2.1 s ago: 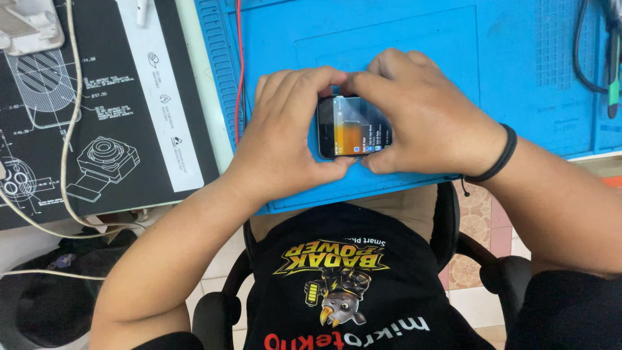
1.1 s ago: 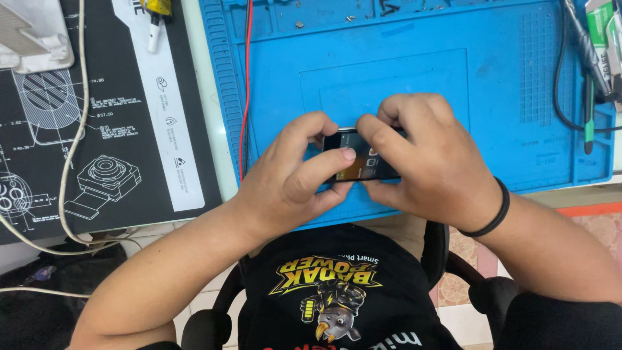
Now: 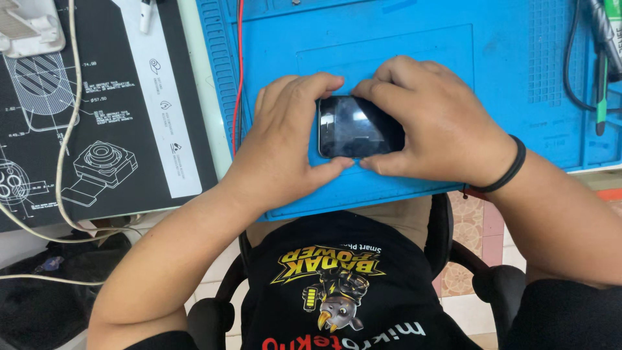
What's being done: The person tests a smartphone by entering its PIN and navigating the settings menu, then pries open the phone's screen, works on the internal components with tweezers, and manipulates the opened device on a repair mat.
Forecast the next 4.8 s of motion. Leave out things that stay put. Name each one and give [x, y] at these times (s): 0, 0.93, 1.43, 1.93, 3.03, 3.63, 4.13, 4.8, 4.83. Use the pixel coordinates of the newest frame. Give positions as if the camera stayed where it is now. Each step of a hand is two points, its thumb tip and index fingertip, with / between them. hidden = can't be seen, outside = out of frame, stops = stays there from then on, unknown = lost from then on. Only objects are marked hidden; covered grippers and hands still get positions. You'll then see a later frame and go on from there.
smartphone: [369, 126] [371, 122] [361, 128] [383, 121] [359, 124] [355, 122] [348, 119] [358, 120] [359, 120]
silver precision screwdriver: [605, 31] [605, 31] [605, 31] [605, 31] [605, 31] [605, 31] [605, 31] outside outside
left hand: [344, 164]/[336, 85] [345, 158]/[350, 80] [351, 166]/[361, 45] [335, 166]/[350, 68] [326, 180]/[307, 93] [319, 179]/[295, 95] [312, 169]/[285, 82] [325, 169]/[302, 84] [325, 170]/[302, 85]
right hand: [373, 165]/[356, 95] [375, 158]/[364, 98] [379, 163]/[373, 95] [444, 75]/[470, 24] [418, 155]/[438, 86] [419, 147]/[446, 82] outside outside outside

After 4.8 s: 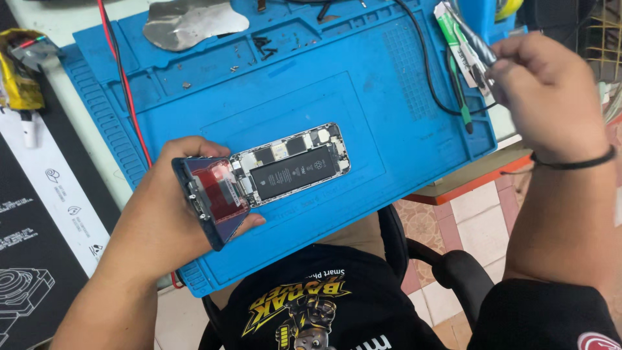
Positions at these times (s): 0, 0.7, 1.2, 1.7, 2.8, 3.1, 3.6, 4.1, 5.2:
silver precision screwdriver: [478, 45] [418, 98] [334, 119] [329, 123] [319, 128] [323, 129] [392, 78] [363, 83] [371, 87]
right hand: [503, 66]/[495, 57] [431, 99]/[435, 87] [360, 129]/[355, 114] [356, 131]/[349, 113] [351, 136]/[318, 109] [368, 136]/[344, 115] [417, 98]/[416, 80] [364, 137]/[365, 118] [321, 148]/[317, 134]

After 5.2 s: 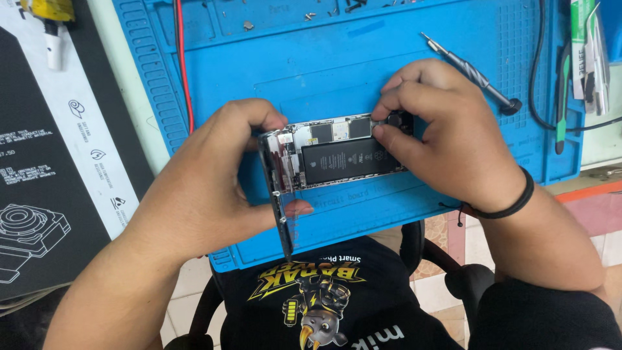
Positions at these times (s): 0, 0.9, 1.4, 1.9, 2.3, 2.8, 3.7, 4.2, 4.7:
right hand: [380, 132]/[382, 116] [385, 129]/[385, 114] [386, 131]/[389, 115] [389, 133]/[387, 113] [383, 136]/[383, 121] [389, 134]/[388, 110] [390, 136]/[385, 122] [403, 142]/[374, 121] [393, 138]/[384, 117]

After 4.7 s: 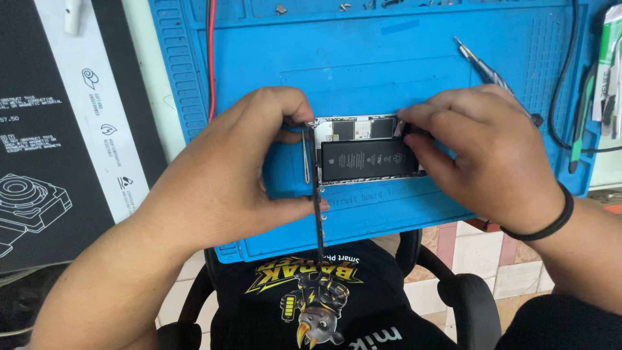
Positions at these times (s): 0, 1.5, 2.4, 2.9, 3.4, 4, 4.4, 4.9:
silver precision screwdriver: [493, 77] [494, 82] [484, 74] [501, 85] [437, 122] [397, 112] [393, 110] [386, 112]
left hand: [319, 212]/[306, 115] [321, 212]/[299, 114] [321, 210]/[300, 111] [322, 210]/[307, 113] [323, 210]/[311, 113] [332, 212]/[309, 116] stops
right hand: [412, 141]/[406, 119] [501, 113]/[514, 89] [510, 35]/[507, 21] [514, 114]/[531, 98] [496, 155]/[491, 122] [422, 121]/[417, 101] [415, 120]/[416, 103] [408, 126]/[407, 109]

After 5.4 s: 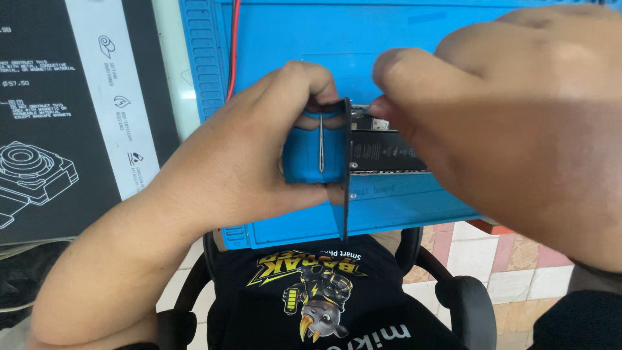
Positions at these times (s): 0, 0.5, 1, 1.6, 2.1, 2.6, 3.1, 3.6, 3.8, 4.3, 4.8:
smartphone: [377, 144] [386, 142] [387, 141] [386, 142] [387, 143] [387, 142] [360, 142] [372, 146] [378, 146] [389, 142] [386, 142]
silver precision screwdriver: [369, 110] [388, 106] [432, 102] [427, 110] [429, 109] [423, 111] [372, 132] [386, 121] [376, 118] [417, 94] [413, 85]
right hand: [395, 127]/[410, 97] [413, 126]/[399, 79] [439, 117]/[446, 86] [430, 124]/[435, 96] [433, 122]/[438, 96] [427, 127]/[432, 100] [402, 160]/[437, 144] [401, 143]/[389, 88] [418, 146]/[393, 104] [418, 101]/[427, 80] [410, 85]/[424, 67]

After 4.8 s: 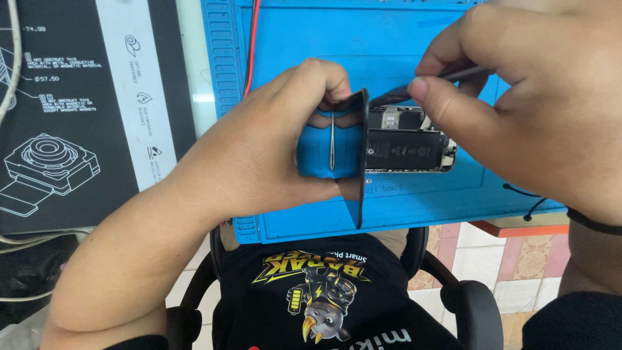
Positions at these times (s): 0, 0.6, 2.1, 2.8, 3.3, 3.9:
smartphone: [397, 140] [397, 141] [375, 145] [380, 145] [396, 140] [387, 141]
silver precision screwdriver: [423, 87] [430, 97] [391, 130] [395, 126] [536, 126] [515, 77]
left hand: [355, 192]/[344, 96] [358, 199]/[344, 100] [352, 194]/[342, 98] [350, 192]/[344, 97] [347, 190]/[345, 97] [338, 197]/[333, 98]
right hand: [420, 86]/[434, 68] [429, 94]/[444, 80] [393, 153]/[396, 86] [407, 149]/[394, 104] [548, 150]/[571, 127] [525, 101]/[542, 81]

